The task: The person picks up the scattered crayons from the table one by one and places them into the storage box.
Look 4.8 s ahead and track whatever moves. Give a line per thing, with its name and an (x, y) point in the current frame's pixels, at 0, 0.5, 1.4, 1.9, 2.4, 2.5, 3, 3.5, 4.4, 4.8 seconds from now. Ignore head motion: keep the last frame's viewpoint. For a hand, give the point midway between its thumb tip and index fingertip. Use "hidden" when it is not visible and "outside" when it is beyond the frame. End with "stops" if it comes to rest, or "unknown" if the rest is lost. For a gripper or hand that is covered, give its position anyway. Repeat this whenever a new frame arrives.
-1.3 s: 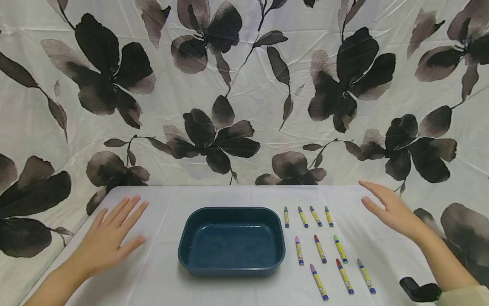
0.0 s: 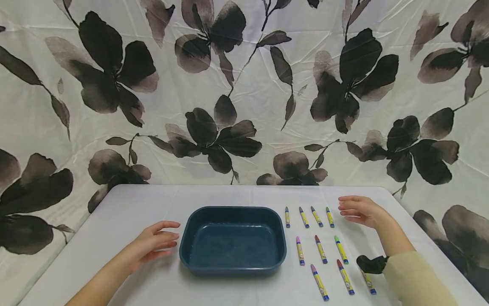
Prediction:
green crayon: (330, 218) (330, 218) (330, 217) (331, 216) (332, 216) (332, 214) (328, 208) (320, 204) (294, 207) (281, 212)
right hand: (330, 201) (324, 208) (319, 214) (321, 212) (323, 210) (323, 208) (319, 203) (310, 199) (284, 201) (271, 206)

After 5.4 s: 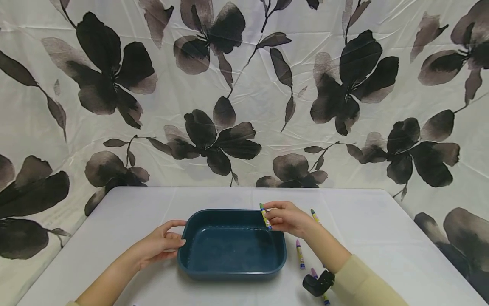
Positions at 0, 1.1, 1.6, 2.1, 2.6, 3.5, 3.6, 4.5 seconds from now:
green crayon: (266, 218) (234, 233) (224, 245) (223, 246) stops
right hand: (256, 211) (225, 226) (216, 239) (216, 239) (221, 231) (262, 207) (267, 204) (298, 203)

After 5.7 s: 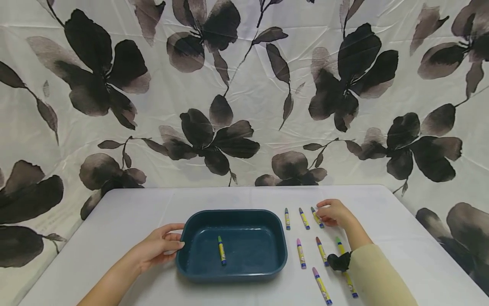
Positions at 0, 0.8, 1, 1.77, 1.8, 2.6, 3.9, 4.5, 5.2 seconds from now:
dark green crayon: (317, 218) (317, 218) (317, 218) (310, 208) (310, 208) (298, 210) (276, 216) (262, 222) (245, 235)
right hand: (308, 210) (304, 212) (304, 211) (299, 202) (298, 202) (287, 202) (264, 208) (249, 214) (233, 227)

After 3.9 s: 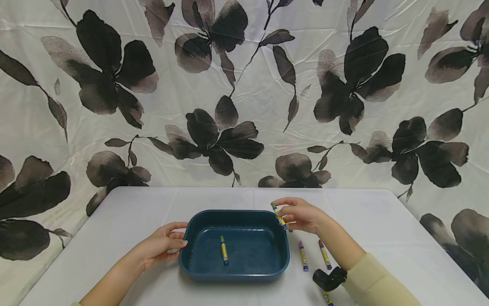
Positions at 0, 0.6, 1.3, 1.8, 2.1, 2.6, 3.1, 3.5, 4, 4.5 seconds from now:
dark green crayon: (280, 217) (265, 223) (248, 236) (238, 245) (235, 247) (233, 248) (228, 249) stops
right hand: (268, 209) (253, 215) (237, 227) (227, 236) (224, 238) (225, 237) (232, 225) (246, 213) (265, 203) (280, 198)

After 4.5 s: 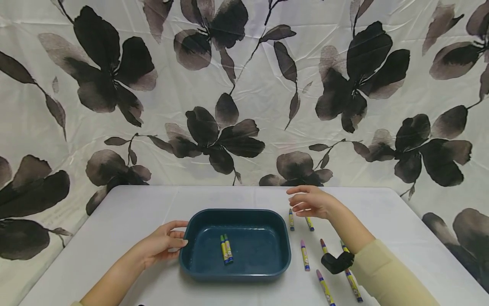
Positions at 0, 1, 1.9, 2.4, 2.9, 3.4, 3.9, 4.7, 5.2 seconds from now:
dark gray crayon: (309, 221) (309, 221) (309, 221) (308, 221) (307, 220) (307, 220) (304, 217) (298, 215) (292, 216)
right hand: (281, 197) (301, 204) (301, 214) (297, 217) (297, 216) (296, 215) (295, 212) (288, 209) (282, 210)

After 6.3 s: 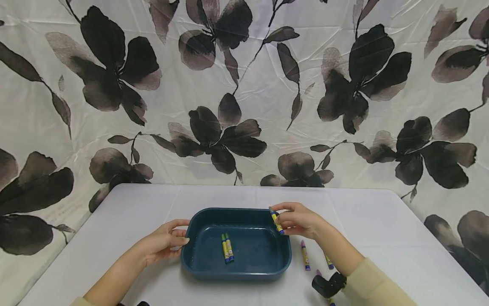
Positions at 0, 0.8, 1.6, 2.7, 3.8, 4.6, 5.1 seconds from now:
dark gray crayon: (277, 222) (255, 229) (240, 241) (238, 243) (233, 245) stops
right hand: (267, 215) (245, 221) (230, 234) (227, 236) (237, 220) (260, 204) (271, 201)

